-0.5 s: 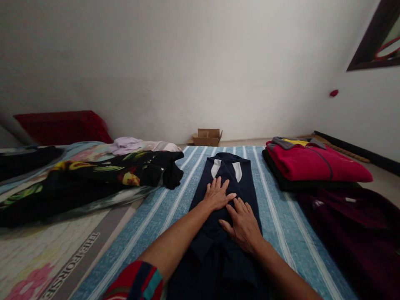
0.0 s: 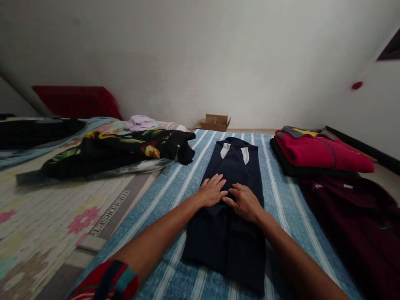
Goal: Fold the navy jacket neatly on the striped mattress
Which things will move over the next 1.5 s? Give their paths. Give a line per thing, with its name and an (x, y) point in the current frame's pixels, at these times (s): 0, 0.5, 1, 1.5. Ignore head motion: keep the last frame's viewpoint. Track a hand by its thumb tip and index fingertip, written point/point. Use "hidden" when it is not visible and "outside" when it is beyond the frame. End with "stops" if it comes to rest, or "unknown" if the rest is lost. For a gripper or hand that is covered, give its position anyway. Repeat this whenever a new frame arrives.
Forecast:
left hand: (226, 192)/(226, 182) (212, 209)/(216, 198) (208, 221)/(214, 207) (208, 222)/(215, 215)
right hand: (223, 199)/(226, 195) (215, 278)/(216, 226) (224, 266)/(207, 228) (226, 245)/(208, 224)

